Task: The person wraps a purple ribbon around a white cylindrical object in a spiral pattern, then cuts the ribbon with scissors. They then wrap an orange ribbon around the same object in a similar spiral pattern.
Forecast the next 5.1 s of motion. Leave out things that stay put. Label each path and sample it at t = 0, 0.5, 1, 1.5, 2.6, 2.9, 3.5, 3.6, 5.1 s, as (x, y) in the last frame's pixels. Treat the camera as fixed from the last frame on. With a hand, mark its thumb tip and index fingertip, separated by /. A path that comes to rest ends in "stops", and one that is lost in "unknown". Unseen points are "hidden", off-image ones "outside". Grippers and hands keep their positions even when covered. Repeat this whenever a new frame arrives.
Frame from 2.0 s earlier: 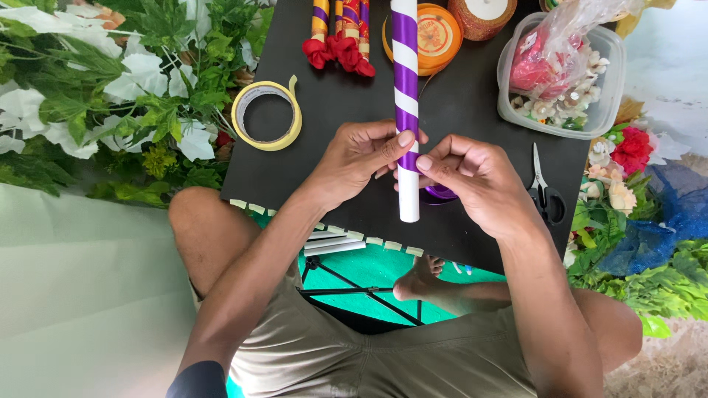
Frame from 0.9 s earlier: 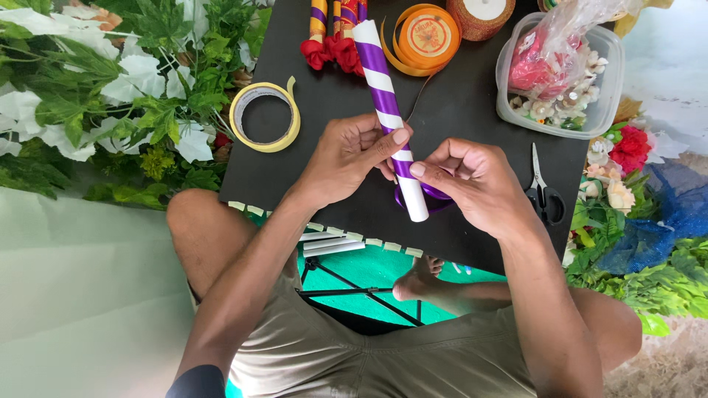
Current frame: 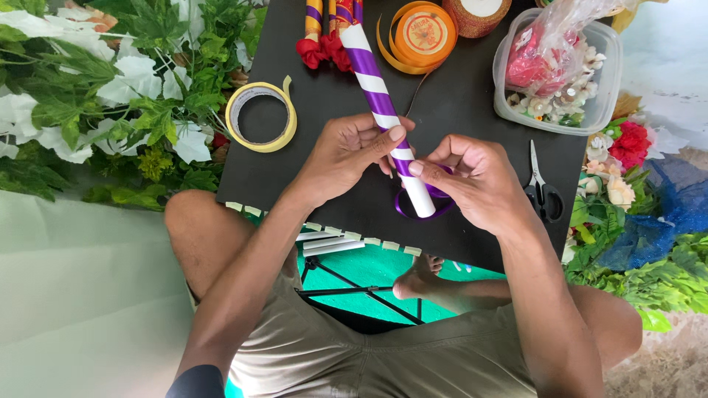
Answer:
left hand: (403, 134)/(411, 131) (406, 130)/(395, 128) (404, 133)/(403, 120) (404, 136)/(406, 119) (398, 131)/(401, 130) (398, 135)/(403, 130) (397, 135)/(402, 132) (397, 136)/(402, 132) (404, 140)/(409, 138)

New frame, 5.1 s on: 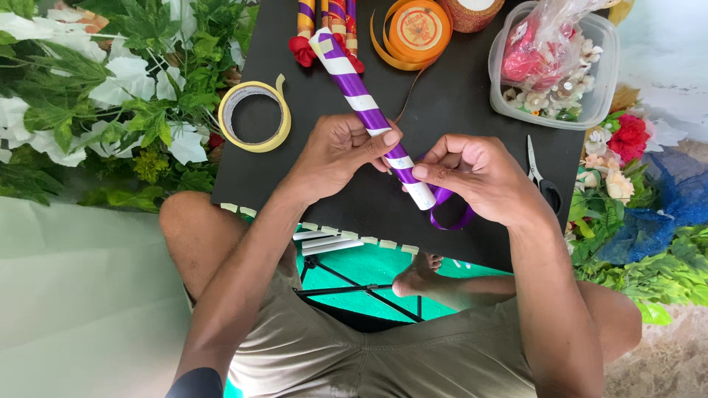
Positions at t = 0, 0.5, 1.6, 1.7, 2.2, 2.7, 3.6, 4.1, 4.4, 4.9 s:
white tube with purple spiral stripes: (373, 119) (370, 118) (369, 117) (368, 117) (372, 108) (366, 111) (367, 114) (369, 101) stops

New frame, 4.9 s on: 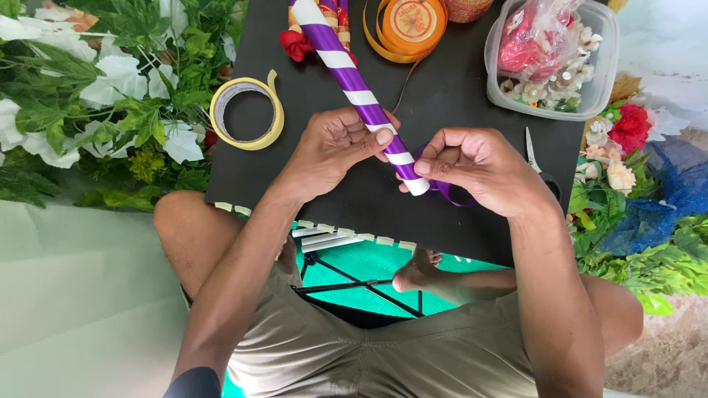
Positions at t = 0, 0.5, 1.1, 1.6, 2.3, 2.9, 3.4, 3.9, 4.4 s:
left hand: (391, 137)/(398, 125) (388, 136)/(399, 121) (394, 131)/(392, 144) (397, 144)/(399, 148) (391, 136)/(397, 130) (404, 140)/(394, 133) (406, 145)/(400, 135) (399, 148)/(400, 133) (404, 177)/(397, 139)

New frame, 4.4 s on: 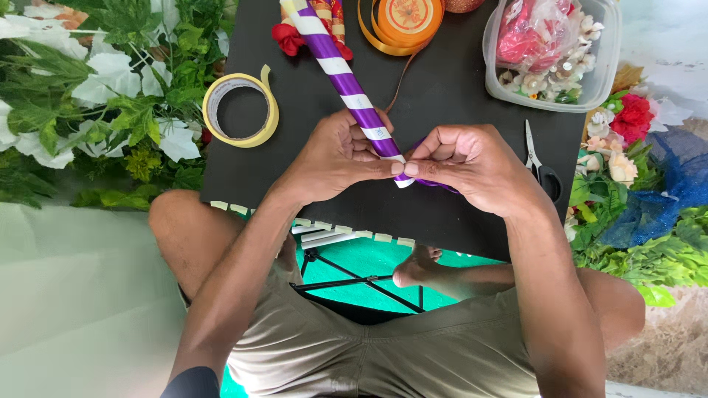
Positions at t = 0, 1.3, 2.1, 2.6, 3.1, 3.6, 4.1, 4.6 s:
white tube with purple spiral stripes: (350, 90) (342, 90) (342, 89) (339, 85) (329, 84) (303, 72) (317, 78) (319, 80)
purple ribbon roll: (434, 179) (429, 177) (432, 162) stops
black-handled scissors: (533, 163) (533, 163) (533, 163) (535, 166) (503, 191) (402, 214) (396, 199) (396, 196)
left hand: (401, 172)/(394, 133) (400, 171)/(389, 132) (396, 172)/(385, 132) (392, 167)/(379, 127) (382, 163)/(367, 123) (362, 145)/(345, 104) (369, 157)/(357, 117) (372, 157)/(359, 118)
right hand: (406, 171)/(410, 169) (398, 172)/(406, 174) (422, 170)/(420, 159) (527, 197)/(551, 214) (524, 241)/(516, 220) (412, 239)/(406, 251) (392, 222)/(394, 235) (395, 217)/(399, 236)

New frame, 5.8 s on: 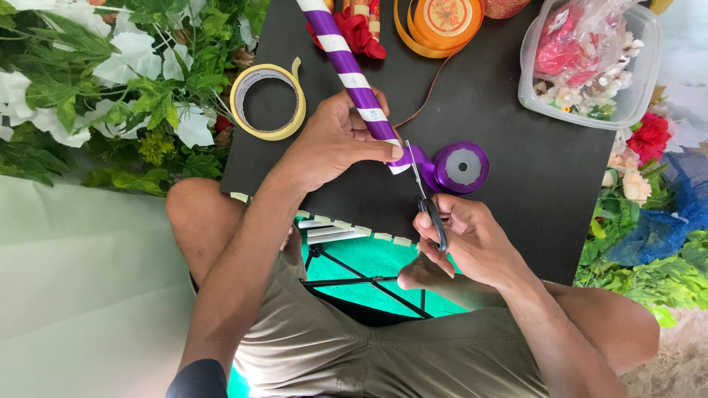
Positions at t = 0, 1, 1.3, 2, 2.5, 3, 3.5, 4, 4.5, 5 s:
white tube with purple spiral stripes: (353, 77) (350, 76) (354, 78) (353, 79) (353, 78) (356, 81) (358, 83) (357, 83) (363, 86) (366, 89)
right hand: (419, 220)/(425, 237) (419, 223)/(429, 239) (422, 218)/(429, 239) (418, 218)/(428, 235) (422, 224)/(431, 238) (421, 225)/(433, 237) (427, 221)/(436, 234) (445, 206)/(442, 237) (447, 205)/(439, 237) (443, 209)/(440, 237)

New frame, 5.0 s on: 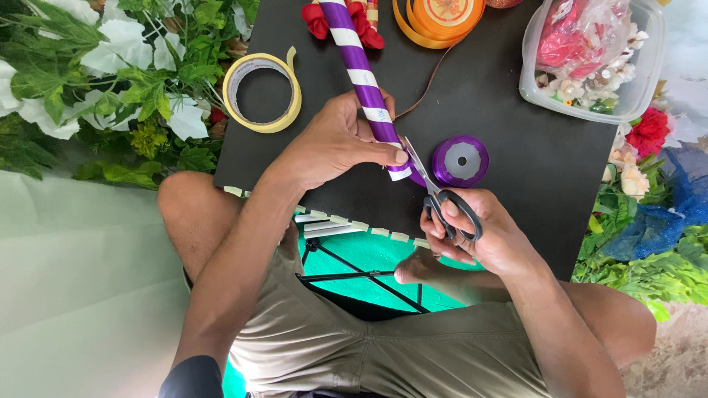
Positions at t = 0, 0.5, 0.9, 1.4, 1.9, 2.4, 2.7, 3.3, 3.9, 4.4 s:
white tube with purple spiral stripes: (363, 80) (355, 76) (331, 68) (332, 68) (353, 88) (358, 95) (362, 111) (359, 117) (336, 108) (338, 110)
black-handled scissors: (433, 189) (461, 184) (527, 153) stops
left hand: (408, 163)/(396, 121) (408, 162)/(395, 121) (403, 136)/(376, 99) (418, 147)/(394, 104) (434, 164)/(410, 127) (440, 171)/(423, 131) (440, 178)/(437, 142) (438, 176)/(434, 146) (419, 163)/(414, 136) (420, 167)/(417, 138)
right hand: (441, 205)/(438, 233) (447, 215)/(462, 225) (520, 174)/(545, 173) (515, 178)/(544, 171) (448, 183)/(457, 143) (443, 173)/(440, 156) (449, 177)/(453, 158) (448, 180)/(449, 159) (453, 237)/(455, 237) (425, 244)/(421, 249)

